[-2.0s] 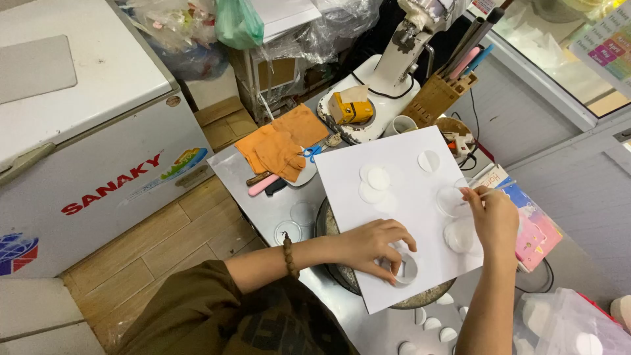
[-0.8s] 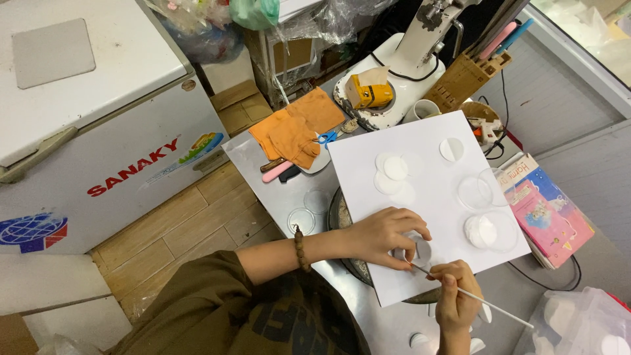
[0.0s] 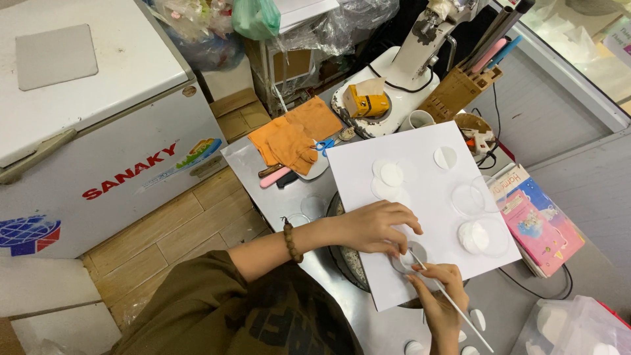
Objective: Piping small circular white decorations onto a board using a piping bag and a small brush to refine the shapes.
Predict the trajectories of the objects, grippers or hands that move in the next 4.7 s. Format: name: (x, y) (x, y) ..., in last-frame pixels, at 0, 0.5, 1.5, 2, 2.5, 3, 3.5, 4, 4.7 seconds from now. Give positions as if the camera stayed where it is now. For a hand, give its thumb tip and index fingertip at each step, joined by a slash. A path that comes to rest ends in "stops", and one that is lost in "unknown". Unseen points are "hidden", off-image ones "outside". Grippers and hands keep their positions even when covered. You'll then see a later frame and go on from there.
thin white paintbrush: (452, 301) (434, 299) (556, 207) (508, 257) (512, 231) (517, 198) (482, 276) (444, 288) (438, 307)
white wafer-paper flower: (408, 258) (401, 267) (391, 259) stops
white wafer-paper disc: (391, 175) (391, 175) (391, 175) (391, 175) (391, 175) (391, 175) (386, 182) (400, 258) (391, 277)
left hand: (394, 261)/(396, 252) (392, 278)/(399, 275) (345, 170)/(326, 172) (291, 162)/(289, 157) (255, 279)/(247, 273) (316, 264)/(318, 247) (389, 199)/(398, 160) (400, 282)/(415, 233) (390, 269)/(380, 266)
right hand: (410, 277)/(425, 270) (419, 289)/(422, 281) (536, 201)/(526, 203) (517, 251)/(506, 254) unknown

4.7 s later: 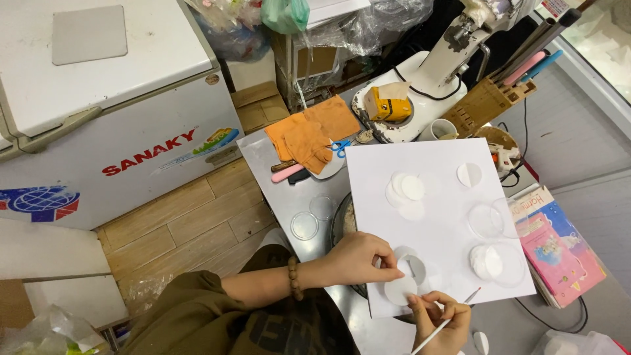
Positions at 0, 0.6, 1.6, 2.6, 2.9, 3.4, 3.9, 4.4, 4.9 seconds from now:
thin white paintbrush: (446, 321) (439, 316) (439, 311) (433, 312) (429, 305) (491, 305) (536, 216) (478, 310) (466, 316)
right hand: (415, 296)/(442, 309) (412, 288)/(439, 301) (413, 284)/(437, 296) (411, 284)/(430, 300) (411, 285)/(426, 298) (475, 285)/(470, 269) (513, 202)/(516, 214) (455, 283)/(450, 287) (441, 286)/(436, 291)

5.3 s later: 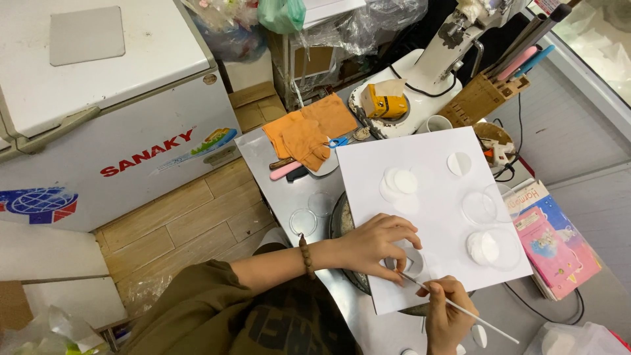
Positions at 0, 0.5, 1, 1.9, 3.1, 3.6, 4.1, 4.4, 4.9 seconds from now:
thin white paintbrush: (459, 308) (459, 307) (461, 309) (459, 304) (432, 284) (432, 285) (427, 283) (564, 262) (558, 239)
white wafer-paper flower: (404, 262) (394, 256) (394, 256) (395, 246) (396, 247) (396, 248) (397, 250) stops
white wafer-paper disc: (405, 181) (405, 181) (408, 184) (423, 267) (384, 260) (382, 261) (383, 262) hidden hidden
left hand: (399, 286)/(390, 272) (408, 222)/(411, 210) (406, 201)/(419, 161) (387, 255)/(385, 251) (386, 252)/(375, 246) (389, 261)/(385, 253) (387, 264)/(386, 259) (389, 260)/(382, 259) (395, 262)/(388, 259)
right hand: (435, 279)/(430, 288) (472, 309)/(462, 299) (467, 309)/(457, 291) (437, 273)/(457, 284) (403, 263)/(429, 272) (403, 262)/(427, 273) (405, 265)/(422, 271) (561, 238)/(540, 229) (541, 217)/(524, 221)

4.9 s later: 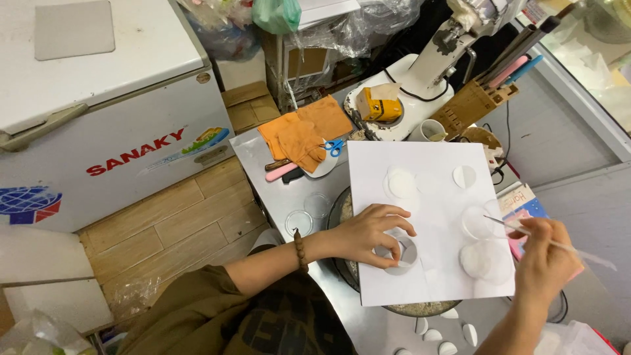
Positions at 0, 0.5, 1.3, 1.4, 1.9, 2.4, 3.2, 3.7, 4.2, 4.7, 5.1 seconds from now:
thin white paintbrush: (550, 243) (450, 304) (467, 310) (458, 307) (458, 308) (464, 312) (471, 316) (460, 311) (462, 313) (429, 300) (451, 314)
white wafer-paper disc: (401, 183) (401, 183) (401, 183) (401, 183) (401, 183) (401, 183) (408, 192) (410, 194) (422, 213) (397, 277) (398, 288)
left hand: (392, 266)/(386, 263) (393, 272)/(387, 264) (389, 267)/(384, 262) (389, 267)/(383, 262) (387, 267)/(383, 262) (402, 269)/(390, 262) (401, 207)/(405, 179) (408, 194)/(405, 179) (413, 207)/(415, 200) (391, 265)/(386, 259) (388, 275)/(384, 266)
right hand: (533, 221)/(517, 225) (427, 276)/(421, 276) (457, 282)/(444, 286) (447, 283)/(436, 288) (446, 280)/(434, 287) (475, 303)/(458, 301) (480, 324)/(472, 302) (468, 315)/(458, 298) (455, 301)/(447, 293) (408, 271)/(426, 286) (425, 298)/(440, 308)

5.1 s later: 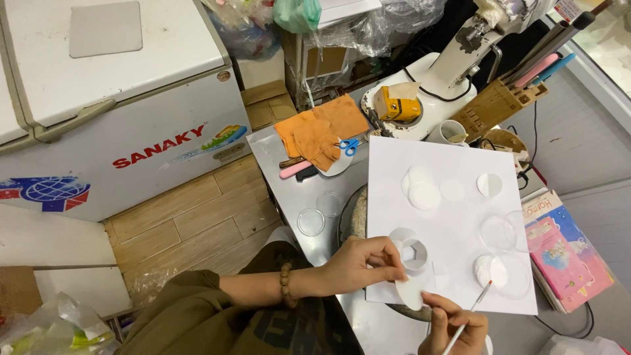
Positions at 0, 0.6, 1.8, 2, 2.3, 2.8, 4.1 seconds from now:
thin white paintbrush: (465, 321) (448, 304) (435, 290) (431, 287) (483, 297) (547, 235) (461, 300)
white wafer-paper disc: (410, 291) (406, 272) (398, 265) (396, 265) hidden hidden hidden
left hand: (400, 277)/(396, 268) (399, 264)/(385, 250) (402, 265)/(398, 256) (397, 264)/(400, 259) (399, 266)/(396, 260) (399, 272)/(390, 260) (402, 271)/(391, 263)
right hand: (438, 303)/(454, 314) (422, 275)/(442, 291) (413, 268)/(427, 283) (411, 269)/(425, 285) (465, 284)/(467, 256) (533, 217)/(527, 234) (436, 272)/(432, 275)

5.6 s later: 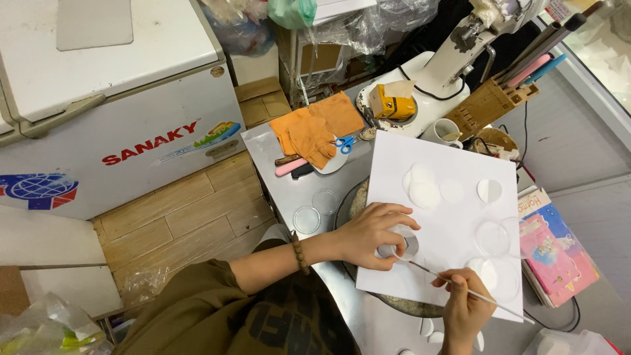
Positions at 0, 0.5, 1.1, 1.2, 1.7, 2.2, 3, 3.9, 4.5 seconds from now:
thin white paintbrush: (463, 289) (444, 300) (459, 303) (453, 296) (415, 283) (459, 285) (458, 307) (429, 305) (426, 300)
white wafer-paper disc: (425, 193) (428, 197) (434, 246) (429, 264) (342, 221) hidden hidden hidden hidden
white wafer-paper disc: hidden hidden hidden (428, 199) (428, 199) (428, 199) (435, 199) (395, 271) (392, 271)
left hand: (392, 258)/(389, 255) (420, 211)/(429, 179) (419, 265)/(439, 230) (418, 268)/(436, 253) (288, 220)/(332, 247) (283, 195)/(288, 197) (431, 217)/(436, 188) (393, 259)/(384, 247) (391, 261)/(382, 248)
right hand: (460, 269)/(444, 275) (442, 295)/(437, 278) (446, 293)/(446, 283) (438, 283)/(440, 273) (417, 298)/(404, 290) (433, 300)/(427, 287) (451, 318)/(438, 308) (407, 275)/(424, 292) (405, 272)/(420, 291)

